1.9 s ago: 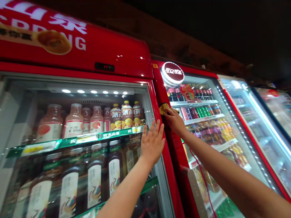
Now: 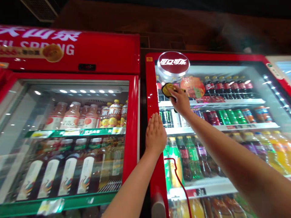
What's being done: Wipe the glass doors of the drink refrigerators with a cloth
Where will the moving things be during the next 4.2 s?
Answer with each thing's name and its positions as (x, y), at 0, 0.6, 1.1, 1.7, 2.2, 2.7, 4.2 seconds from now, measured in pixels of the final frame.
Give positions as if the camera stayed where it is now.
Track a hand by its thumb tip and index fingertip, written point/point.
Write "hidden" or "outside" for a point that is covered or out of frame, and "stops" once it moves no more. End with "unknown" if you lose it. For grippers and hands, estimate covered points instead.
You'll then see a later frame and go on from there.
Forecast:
yellow and black cleaning cloth: (169, 90) (178, 96) (185, 99) (200, 90) (214, 90) hidden (245, 87)
left hand: (162, 127)/(160, 113) (162, 127)/(162, 114) (173, 127)/(174, 114) (209, 122)/(205, 110) (209, 123)/(207, 109) (208, 122)/(211, 108) (226, 125)/(228, 111)
right hand: (171, 97)/(167, 90) (176, 104)/(172, 95) (190, 103)/(183, 99) (205, 97)/(199, 92) (215, 97)/(207, 92) unknown

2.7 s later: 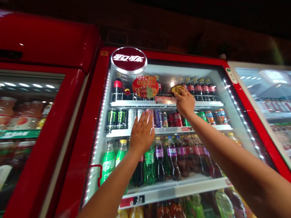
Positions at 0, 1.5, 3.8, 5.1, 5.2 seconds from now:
yellow and black cleaning cloth: hidden (195, 93) (237, 95) (245, 90) (249, 98)
left hand: (152, 128)/(154, 113) (169, 132)/(171, 118) (206, 129)/(206, 117) (205, 127)/(211, 115) (205, 127)/(211, 115)

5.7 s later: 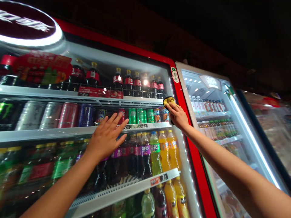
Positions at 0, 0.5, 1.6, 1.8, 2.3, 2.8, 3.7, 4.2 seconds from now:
yellow and black cleaning cloth: (169, 102) (164, 109) (146, 108) (147, 97) (140, 99) (131, 100) (103, 111) (97, 107)
left hand: (125, 133)/(130, 120) (126, 135)/(128, 121) (126, 137)/(128, 123) (125, 138)/(128, 123) (103, 147)/(109, 128) (54, 160)/(64, 138) (53, 161)/(61, 140) (52, 162)/(60, 140)
right hand: (171, 110)/(165, 102) (167, 115)/(162, 111) (148, 115)/(142, 111) (146, 103)/(141, 98) (139, 103)/(135, 101) (128, 105)/(124, 101) (106, 119)/(100, 116) (99, 114)/(93, 111)

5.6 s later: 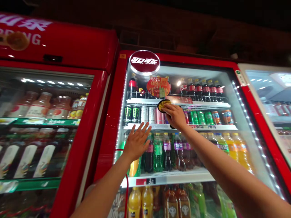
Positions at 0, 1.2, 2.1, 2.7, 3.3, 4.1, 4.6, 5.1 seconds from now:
yellow and black cleaning cloth: (164, 106) (159, 105) (120, 111) (119, 108) (115, 106) (129, 106) (130, 113) (138, 115)
left hand: (150, 140)/(152, 127) (147, 149)/(150, 134) (122, 156)/(126, 143) (123, 158)/(126, 143) (123, 157)/(126, 143) (123, 157)/(126, 142) (122, 156)/(123, 140) (122, 155)/(123, 140)
right hand: (167, 114)/(161, 110) (160, 110)/(156, 109) (121, 118)/(114, 115) (121, 114)/(112, 111) (113, 115)/(108, 111) (129, 114)/(123, 110) (131, 121)/(124, 116) (140, 124)/(132, 118)

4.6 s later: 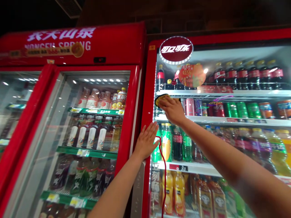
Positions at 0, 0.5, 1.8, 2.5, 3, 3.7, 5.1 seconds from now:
yellow and black cleaning cloth: (162, 101) (171, 104) (230, 95) (218, 92) (236, 92) (284, 99) outside
left hand: (158, 139)/(159, 126) (158, 138)/(159, 125) (192, 126)/(195, 113) (210, 125)/(211, 111) (218, 127)/(220, 112) (235, 128)/(240, 114) unknown
right hand: (164, 109)/(157, 104) (172, 112)/(165, 106) (224, 105)/(220, 94) (219, 102)/(210, 95) (236, 104)/(226, 96) (275, 109)/(268, 97) outside

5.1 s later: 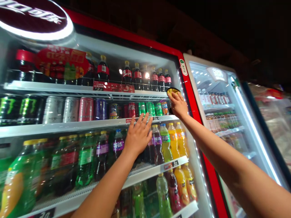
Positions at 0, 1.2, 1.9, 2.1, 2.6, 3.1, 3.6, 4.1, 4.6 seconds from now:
yellow and black cleaning cloth: (173, 94) (199, 119) (196, 108) (196, 111) (188, 109) (181, 110) (174, 117) (165, 118) (158, 115)
right hand: (172, 104)/(167, 94) (196, 126)/(194, 116) (192, 115)/(191, 107) (193, 117)/(191, 108) (187, 117)/(182, 108) (181, 118)/(175, 110) (175, 124)/(167, 119) (168, 126)/(158, 120) (160, 124)/(151, 118)

